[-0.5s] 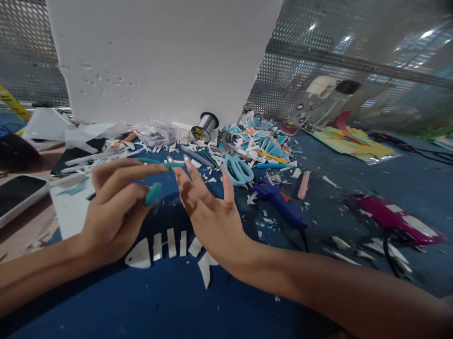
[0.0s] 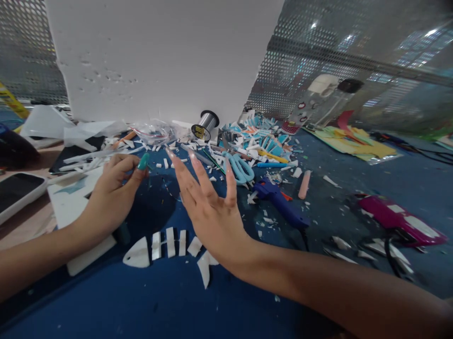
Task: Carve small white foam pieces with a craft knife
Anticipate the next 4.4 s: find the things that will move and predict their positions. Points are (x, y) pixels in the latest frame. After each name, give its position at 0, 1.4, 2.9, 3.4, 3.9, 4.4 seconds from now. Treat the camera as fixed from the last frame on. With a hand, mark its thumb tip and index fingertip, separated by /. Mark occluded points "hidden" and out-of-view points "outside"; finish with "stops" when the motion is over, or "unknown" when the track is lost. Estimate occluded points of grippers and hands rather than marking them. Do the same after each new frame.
right hand: (203, 195)/(172, 169) (197, 194)/(180, 167) (195, 182)/(170, 151) (185, 185)/(165, 149) (183, 189)/(171, 154) (181, 190)/(170, 157)

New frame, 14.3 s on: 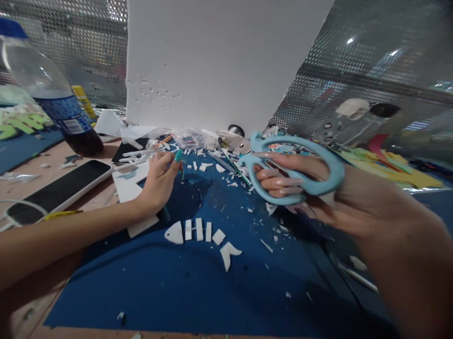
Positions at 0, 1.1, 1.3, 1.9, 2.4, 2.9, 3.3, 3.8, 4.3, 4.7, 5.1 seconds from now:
white foam fish skeleton: (203, 233) (203, 233) (203, 233) (210, 226) (213, 221) (215, 216) (218, 213) (223, 214) stops
light blue scissors: (280, 168) (254, 175) stops
left hand: (177, 157)/(179, 171) (198, 193)/(202, 194) (199, 183)/(202, 183) (185, 202)/(182, 205) (199, 191)/(205, 198) (206, 224)/(190, 205) (218, 217)/(210, 194) (221, 208)/(214, 192) (224, 213)/(216, 198) (224, 215)/(219, 202) (224, 214)/(219, 202)
right hand: (261, 159)/(263, 160) (234, 173)/(235, 176) (238, 168)/(236, 176) (234, 172)/(232, 187) (218, 195)/(209, 186) (244, 171)/(239, 187) (253, 163)/(249, 182) (233, 180)/(235, 199) (225, 192)/(232, 203) (223, 194)/(227, 204) (224, 195)/(228, 205)

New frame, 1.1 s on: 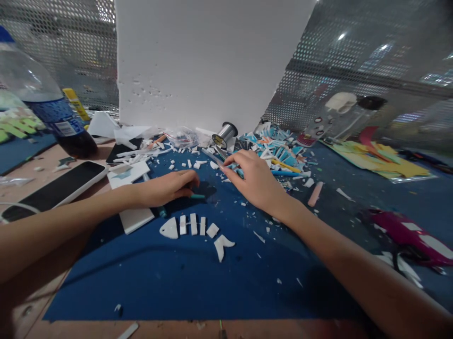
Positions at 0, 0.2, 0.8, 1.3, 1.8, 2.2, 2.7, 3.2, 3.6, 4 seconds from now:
white foam fish skeleton: (197, 227) (197, 227) (205, 220) (205, 211) (208, 208) (212, 206) stops
left hand: (190, 189)/(194, 189) (191, 178)/(194, 179) (179, 197)/(176, 201) (190, 185)/(195, 191) (198, 217)/(183, 200) (210, 210)/(202, 189) (212, 202)/(206, 187) (215, 206)/(207, 193) (215, 207)/(210, 196) (215, 206)/(211, 196)
right hand: (224, 167)/(225, 170) (227, 162)/(226, 170) (222, 166)/(222, 181) (204, 187)/(198, 180) (232, 164)/(228, 180) (239, 156)/(237, 174) (221, 173)/(225, 192) (215, 186)/(222, 196) (213, 187)/(217, 196) (214, 188)/(218, 197)

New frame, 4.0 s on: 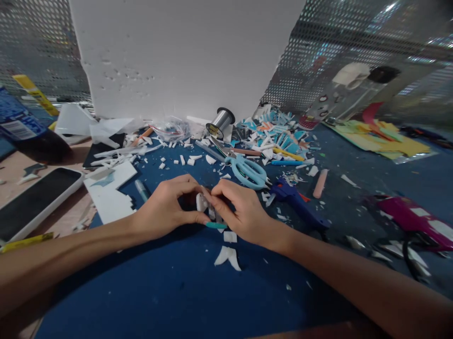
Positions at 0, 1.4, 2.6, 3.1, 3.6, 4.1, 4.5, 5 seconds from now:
white foam fish skeleton: (214, 217) (214, 215) (212, 225) (207, 231) (206, 229) (210, 231) (214, 229) (208, 228)
left hand: (213, 218)/(208, 203) (211, 209)/(205, 182) (197, 190)/(199, 196) (194, 193)/(196, 206) (192, 194)/(194, 207) (198, 199)/(189, 197) (206, 209)/(196, 206) (191, 198)/(194, 210)
right hand: (212, 196)/(217, 208) (209, 189)/(217, 206) (210, 193)/(216, 214) (203, 201)/(214, 223) (207, 198)/(213, 220) (208, 196)/(213, 221) (208, 202)/(223, 223) (206, 203)/(211, 214)

